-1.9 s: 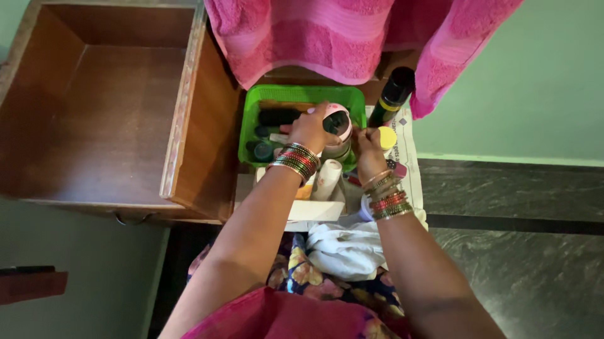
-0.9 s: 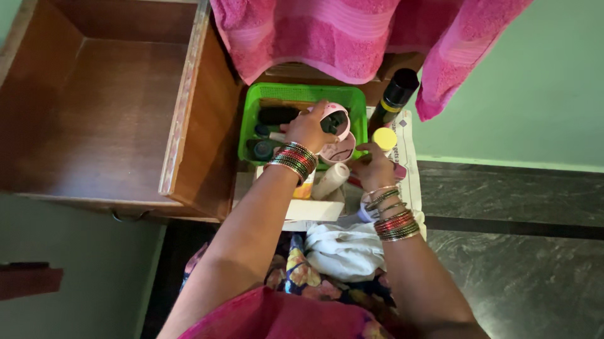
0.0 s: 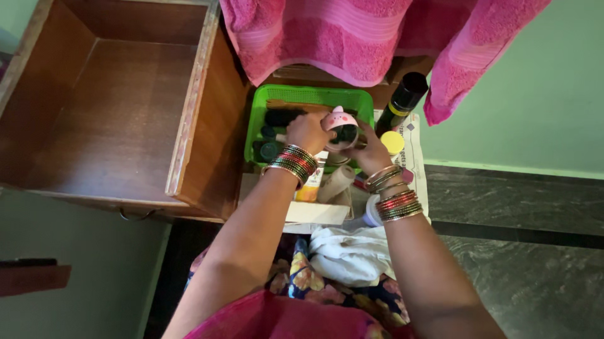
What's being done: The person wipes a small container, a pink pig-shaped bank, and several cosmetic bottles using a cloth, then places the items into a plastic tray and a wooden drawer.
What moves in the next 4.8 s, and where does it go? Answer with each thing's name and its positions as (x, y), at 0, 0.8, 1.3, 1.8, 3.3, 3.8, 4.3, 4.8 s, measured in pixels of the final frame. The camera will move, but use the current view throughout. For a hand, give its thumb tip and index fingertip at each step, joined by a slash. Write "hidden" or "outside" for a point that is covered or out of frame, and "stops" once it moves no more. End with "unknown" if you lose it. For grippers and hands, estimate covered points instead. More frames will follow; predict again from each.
pink pig-shaped bank: (341, 131) (334, 132) (329, 139) (330, 129) stops
white cloth: (351, 254) (351, 254) (351, 254) (343, 264) (226, 86) (196, 153) (176, 146) (177, 89)
left hand: (336, 138)/(330, 115) (332, 133)/(315, 105) (323, 137)/(303, 103) (255, 212)/(255, 192) (152, 145)/(172, 125) (122, 154)/(155, 126) (147, 161)/(151, 152) (170, 167)/(152, 143)
right hand: (344, 155)/(361, 121) (348, 140)/(364, 118) (361, 163)/(367, 150) (353, 265)/(346, 238) (199, 46)/(201, 7) (179, 138)/(180, 113) (152, 108)/(158, 71) (135, 30)/outside

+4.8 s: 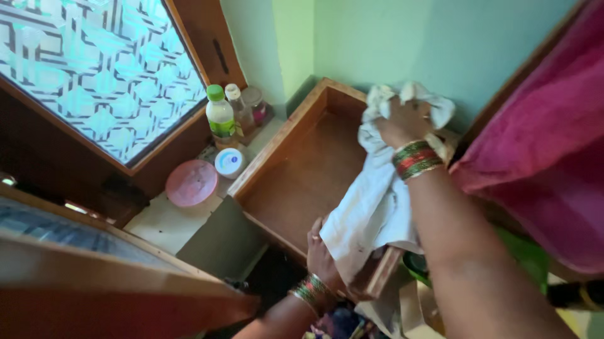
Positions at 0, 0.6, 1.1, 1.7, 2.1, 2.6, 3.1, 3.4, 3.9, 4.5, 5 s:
white cloth: (379, 174) (317, 155) (339, 151) (310, 174) (290, 259) (335, 170) (371, 183) (367, 202) (311, 255) (353, 206) (298, 207)
left hand: (360, 249)/(357, 222) (358, 237)/(352, 231) (359, 240)/(353, 237) (361, 240)/(341, 220) (349, 321)/(335, 294) (310, 249)/(288, 230) (316, 245)/(292, 225) (318, 246)/(297, 225) (315, 271)/(312, 247) (320, 252)/(310, 235) (318, 255)/(313, 250)
right hand: (377, 122)/(393, 101) (287, 150)/(274, 134) (338, 133)/(339, 115) (299, 178)/(300, 168) (294, 254)/(266, 251) (318, 153)/(320, 140) (371, 152)/(381, 136) (383, 171)/(400, 157) (330, 246)/(333, 240) (360, 170)/(371, 147) (286, 200)/(281, 177)

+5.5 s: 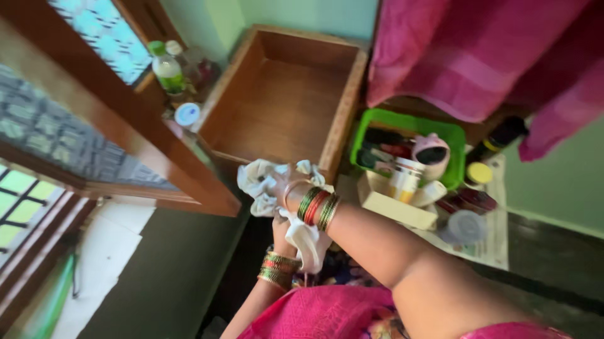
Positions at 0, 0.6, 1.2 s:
white cloth: (281, 200) (390, 271) (415, 262)
white cardboard box: (392, 202) (392, 202) (385, 215)
left hand: (294, 213)/(293, 207) (353, 222)/(352, 228) (363, 211)/(360, 207)
right hand: (277, 203)/(263, 193) (438, 288)/(406, 271) (404, 192)/(419, 169)

